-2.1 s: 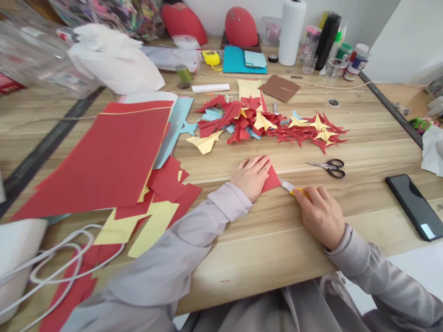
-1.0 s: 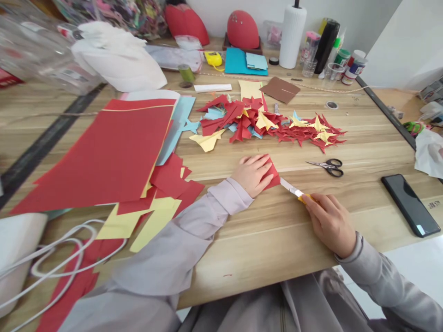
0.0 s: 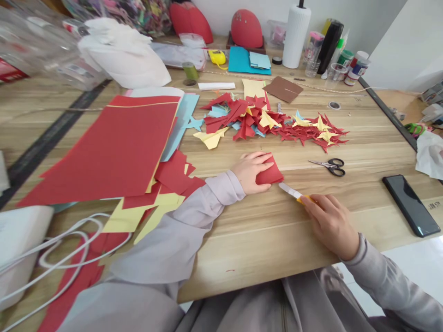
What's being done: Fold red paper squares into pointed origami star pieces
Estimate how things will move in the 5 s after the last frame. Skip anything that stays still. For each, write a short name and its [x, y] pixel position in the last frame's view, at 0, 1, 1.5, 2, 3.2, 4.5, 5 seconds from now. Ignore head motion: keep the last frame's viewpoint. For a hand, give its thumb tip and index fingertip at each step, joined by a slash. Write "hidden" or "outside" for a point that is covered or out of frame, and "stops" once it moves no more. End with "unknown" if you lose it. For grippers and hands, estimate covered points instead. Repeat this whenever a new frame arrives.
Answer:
yellow utility knife: [305, 199] [297, 186] [294, 182] [295, 181] [293, 175] [290, 170] [290, 168]
left hand: [269, 186]/[275, 165] [270, 185]/[275, 165] [271, 173]/[276, 163] stops
right hand: [311, 210]/[301, 199] [296, 191]/[289, 182] [294, 189]/[287, 180] [294, 188]/[288, 180] [291, 184]/[287, 175] [287, 176]/[282, 168] [287, 175]/[282, 167]

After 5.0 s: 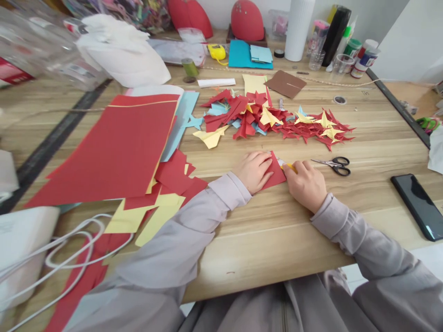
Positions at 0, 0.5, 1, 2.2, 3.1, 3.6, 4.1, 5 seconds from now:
yellow utility knife: [292, 168] [292, 168] [293, 169] [364, 172] [367, 174] stops
red paper square: [275, 172] [275, 173] [275, 173] [271, 171] [267, 173] [272, 176] [278, 175] [288, 153]
red paper offcut: hidden hidden hidden hidden hidden [261, 160] [190, 175] hidden
left hand: [273, 173]/[275, 162] [273, 172]/[272, 164] [274, 173]/[273, 163] [276, 185]/[272, 164] [266, 161]/[262, 153] [267, 164]/[261, 159] [203, 163]/[190, 158] [283, 161]/[285, 164]
right hand: [289, 174]/[284, 166] [290, 174]/[284, 166] [292, 176]/[286, 167] [358, 170]/[360, 164] [277, 186]/[271, 174] [280, 185]/[275, 177] [284, 178]/[281, 167] [294, 164]/[290, 151]

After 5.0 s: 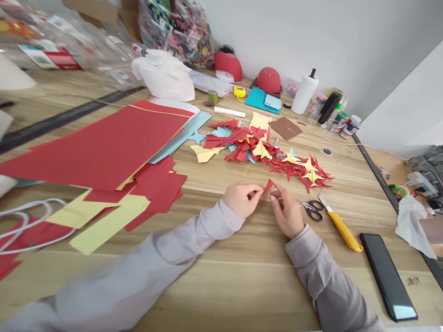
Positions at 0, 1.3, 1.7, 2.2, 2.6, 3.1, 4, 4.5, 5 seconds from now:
red paper square: [269, 187] [260, 184] [263, 191] [259, 193] [259, 189] [262, 185] [260, 179] stops
left hand: [262, 193]/[264, 197] [260, 182]/[256, 188] [255, 192]/[249, 192] [260, 182]/[256, 177] [250, 164]/[254, 171] [259, 188]/[260, 182] [258, 189]/[259, 186] [260, 181]/[260, 183] [258, 178]/[244, 175]
right hand: [272, 198]/[272, 185] [267, 194]/[262, 179] [267, 187]/[266, 183] [262, 191]/[263, 185] [268, 186]/[262, 186] [279, 182]/[272, 179] [264, 193]/[261, 188] [271, 186]/[272, 186] [272, 185]/[278, 180]

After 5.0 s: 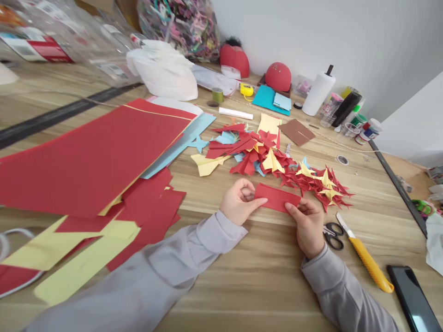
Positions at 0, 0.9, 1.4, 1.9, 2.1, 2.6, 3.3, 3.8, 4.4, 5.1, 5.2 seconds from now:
red paper square: [277, 199] [276, 199] [274, 208] [272, 217] [273, 219] [272, 217] stops
left hand: [271, 199]/[255, 193] [270, 197]/[260, 192] [271, 237]/[279, 231] [283, 264]/[282, 226] [283, 265]/[282, 228] [283, 264]/[281, 229] [282, 263]/[277, 227] [269, 245]/[271, 224] [260, 233]/[267, 221] stops
right hand: [287, 205]/[293, 199] [289, 204]/[290, 201] [285, 210]/[288, 207] [285, 219]/[288, 212] [286, 222]/[290, 209] [288, 228]/[286, 214] [282, 236]/[272, 220] stops

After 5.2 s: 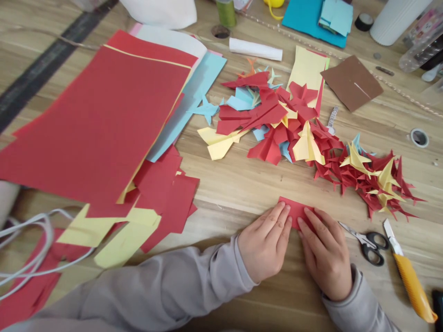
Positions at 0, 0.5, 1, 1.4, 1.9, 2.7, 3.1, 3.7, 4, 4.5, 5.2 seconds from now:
left hand: [285, 236]/[292, 220] [284, 237]/[292, 220] [283, 236]/[290, 220] [283, 235]/[290, 220] [287, 230]/[295, 217] [285, 232]/[294, 217] [284, 232]/[294, 217] [283, 232]/[294, 217] [283, 231]/[294, 216] [281, 229]/[294, 215] [281, 227]/[295, 215]
right hand: [308, 235]/[297, 222] [307, 235]/[298, 221] [308, 236]/[296, 222] [308, 235]/[296, 222] [308, 236]/[296, 221] [308, 237]/[314, 219] stops

